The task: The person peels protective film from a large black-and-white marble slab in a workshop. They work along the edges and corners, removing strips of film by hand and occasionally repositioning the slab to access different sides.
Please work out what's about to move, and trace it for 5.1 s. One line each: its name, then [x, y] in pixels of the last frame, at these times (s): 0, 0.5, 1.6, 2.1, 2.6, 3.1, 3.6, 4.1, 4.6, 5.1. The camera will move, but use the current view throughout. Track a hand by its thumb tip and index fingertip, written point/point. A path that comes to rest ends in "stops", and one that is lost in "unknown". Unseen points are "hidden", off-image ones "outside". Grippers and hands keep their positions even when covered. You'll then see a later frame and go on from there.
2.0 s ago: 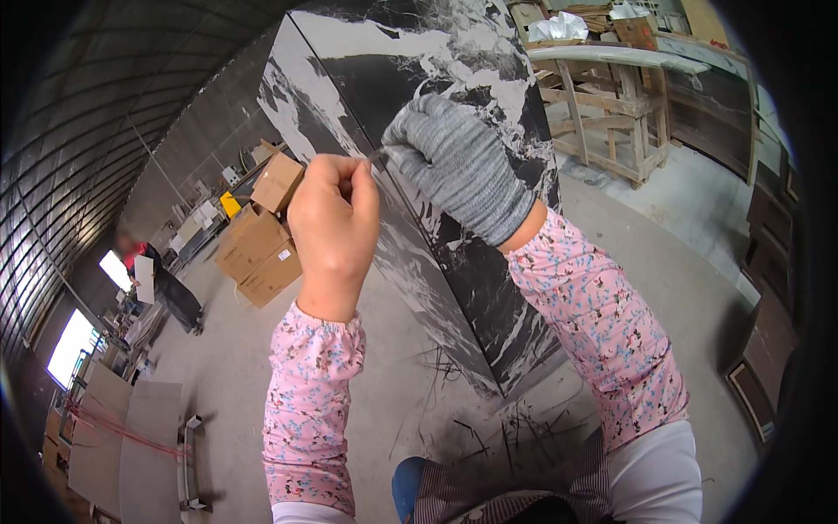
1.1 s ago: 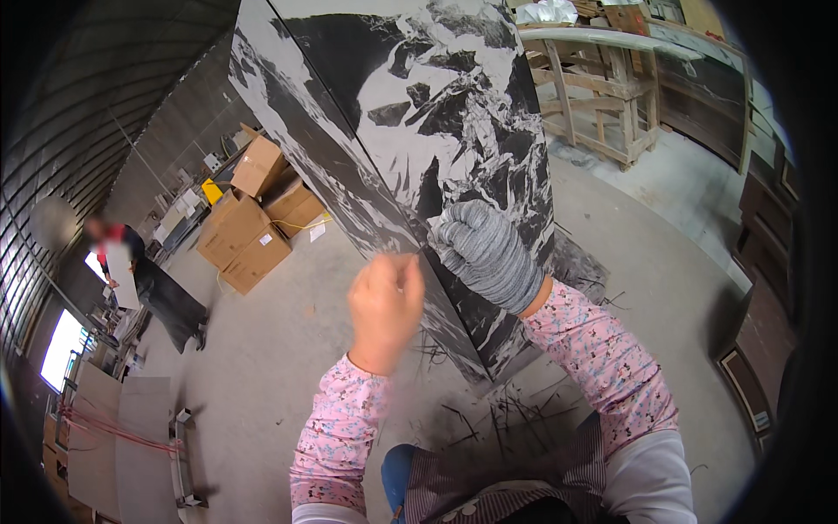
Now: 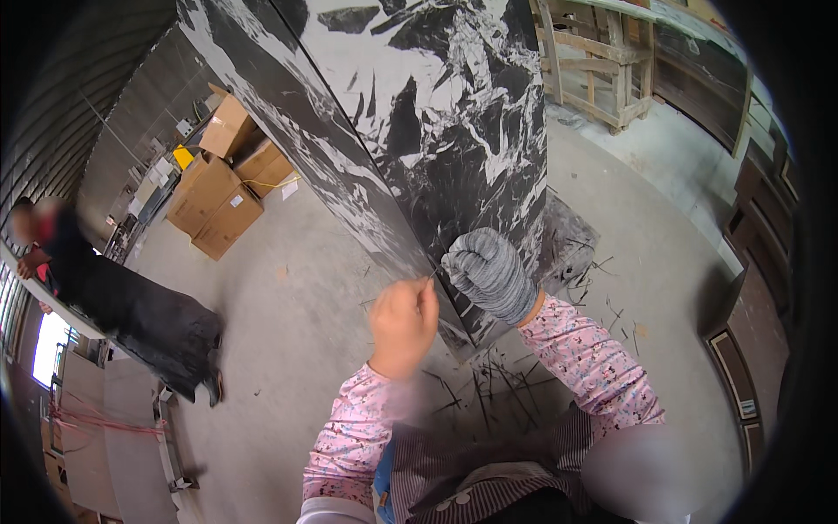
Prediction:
thin black strip: [437, 272] [446, 284] [449, 299] [461, 322] [467, 331] [464, 331] [470, 338] [470, 338] [472, 342] [474, 347]
left hand: [427, 283]/[420, 289] [436, 295]/[430, 300] [440, 311]/[437, 306] [455, 333]/[451, 326] [460, 343]/[458, 339] [454, 343]/[456, 340] [466, 346]/[463, 343] [464, 350]/[464, 349] [465, 354]/[465, 352] [466, 357]/[468, 354]
right hand: [454, 272]/[448, 262] [461, 282]/[457, 274] [467, 296]/[462, 290] [474, 318]/[473, 312] [480, 333]/[473, 324] [474, 329]/[473, 322] [480, 336]/[480, 330] [479, 338]/[479, 332] [482, 344]/[480, 337] [483, 347]/[480, 339]

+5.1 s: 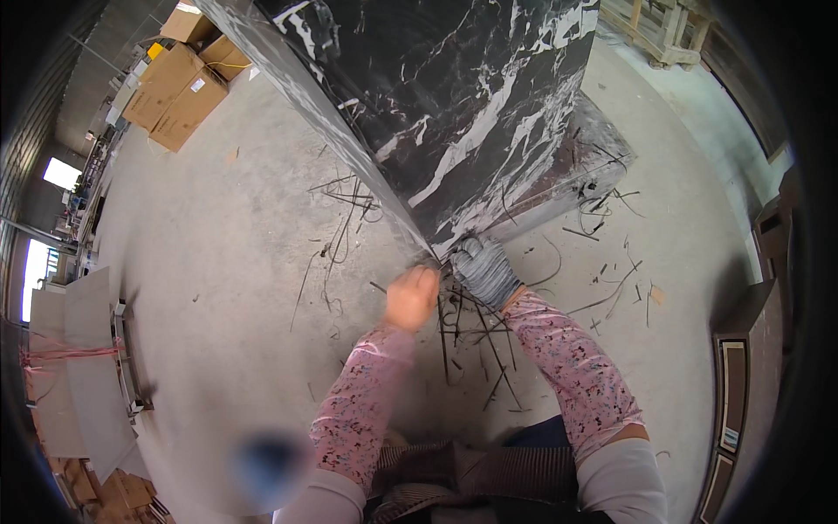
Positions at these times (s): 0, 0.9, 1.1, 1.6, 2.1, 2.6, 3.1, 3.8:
thin black strip: [444, 265] hidden hidden [420, 299] [437, 318] [411, 263] [452, 230] [448, 187]
left hand: [432, 278]/[433, 275] [367, 352]/[360, 351] [373, 342]/[366, 343] [383, 313]/[384, 309] [399, 322]/[398, 318] [376, 275]/[379, 272] [411, 236]/[412, 231] [424, 196]/[405, 176]
right hand: [458, 267]/[454, 256] [418, 204]/[445, 162] [409, 226]/[434, 223] [528, 318]/[529, 295] [461, 332]/[471, 314] [504, 317]/[501, 282] [468, 250]/[484, 230] [475, 205]/[478, 202]

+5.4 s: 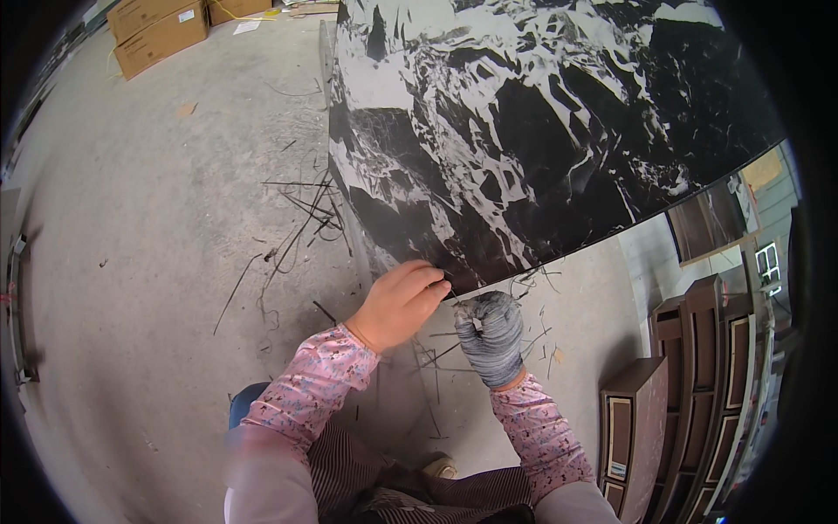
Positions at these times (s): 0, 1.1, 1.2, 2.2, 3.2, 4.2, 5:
thin black strip: [453, 297] [423, 307] [422, 308] [429, 408] hidden hidden hidden
left hand: [441, 293]/[445, 286] [407, 309]/[415, 301] [406, 310]/[414, 302] [353, 377]/[333, 383] [87, 479]/[100, 485] unknown
right hand: [463, 313]/[471, 315] [431, 320]/[433, 316] [429, 321]/[431, 316] [429, 447]/[433, 438] unknown

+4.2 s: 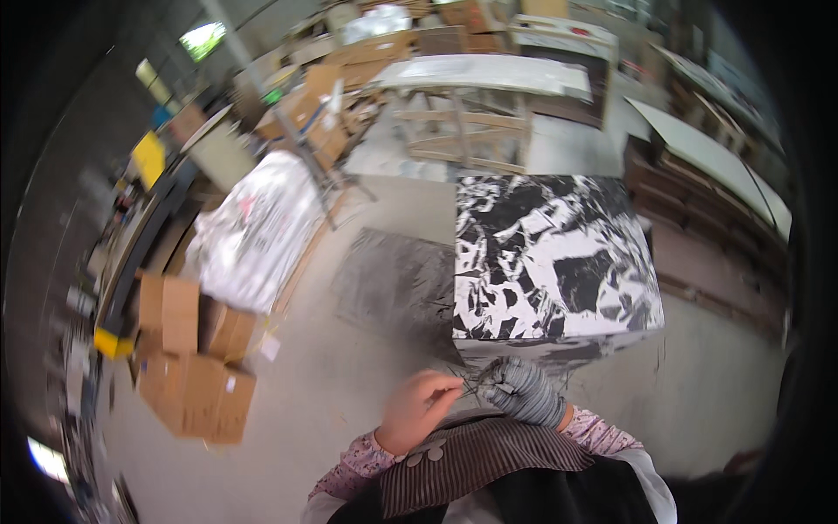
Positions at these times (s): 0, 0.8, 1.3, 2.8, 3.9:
thin black strip: [471, 384] [459, 336] [455, 335] [458, 335] [455, 347]
left hand: [456, 393]/[458, 379] [443, 329]/[443, 328] [440, 324]/[442, 327] [439, 336]/[445, 333] [442, 342]/[448, 341]
right hand: [484, 396]/[484, 384] [468, 352]/[477, 342] [465, 340]/[469, 343] [466, 345]/[476, 340] [470, 351]/[478, 347]

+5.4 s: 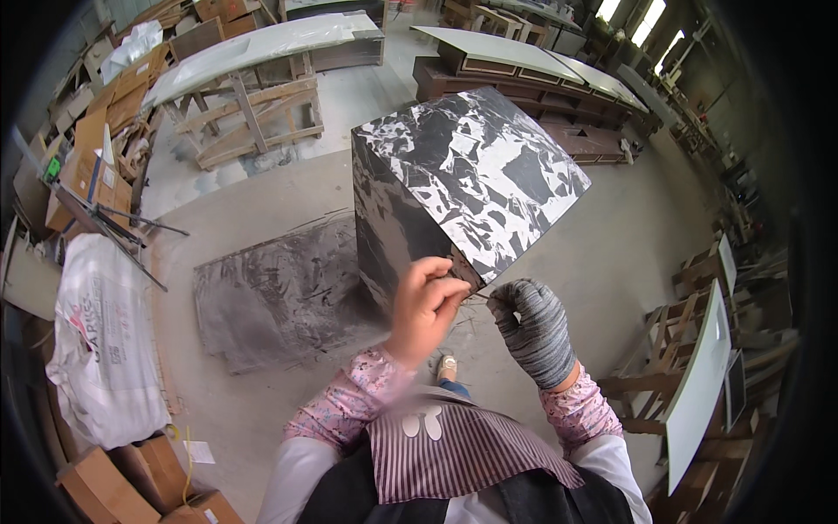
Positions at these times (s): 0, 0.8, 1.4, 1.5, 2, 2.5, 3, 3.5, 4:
thin black strip: [479, 295] [481, 278] [486, 283] [482, 287] [471, 296] [474, 299] [458, 318] [488, 325] [446, 302]
left hand: [462, 290]/[461, 278] [472, 285]/[469, 281] [471, 286]/[473, 279] [467, 287]/[470, 280] [455, 296]/[460, 285] [459, 297]/[466, 286] [442, 323]/[448, 310] [417, 343]/[408, 343] [431, 304]/[436, 299]
right hand: [493, 306]/[497, 296] [498, 285]/[501, 276] [501, 294]/[501, 289] [498, 295]/[499, 292] [483, 310]/[485, 307] [485, 313]/[490, 311] [464, 330]/[466, 323] [486, 346]/[492, 342] [455, 314]/[462, 310]

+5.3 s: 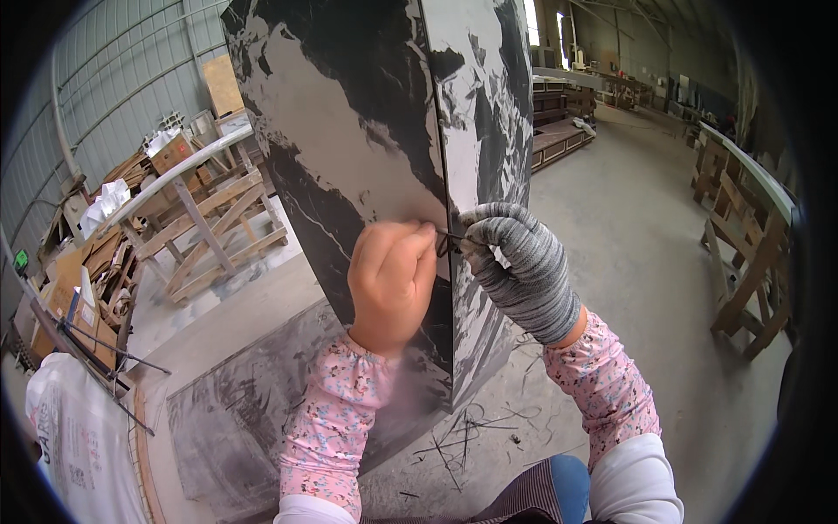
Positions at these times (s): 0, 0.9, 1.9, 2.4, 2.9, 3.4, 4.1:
thin black strip: [449, 236] [449, 353] [468, 349] [431, 86] outside [386, 3] [416, 116]
left hand: [426, 237]/[428, 232] [436, 360]/[439, 352] [439, 357]/[439, 345] [385, 104]/[379, 116] outside [375, 1]/[350, 17] [396, 126]/[379, 142]
right hand: [472, 247]/[475, 237] [464, 363]/[460, 350] [497, 341]/[493, 328] [451, 87]/[465, 66] outside [412, 13]/[417, 0] [438, 122]/[446, 114]

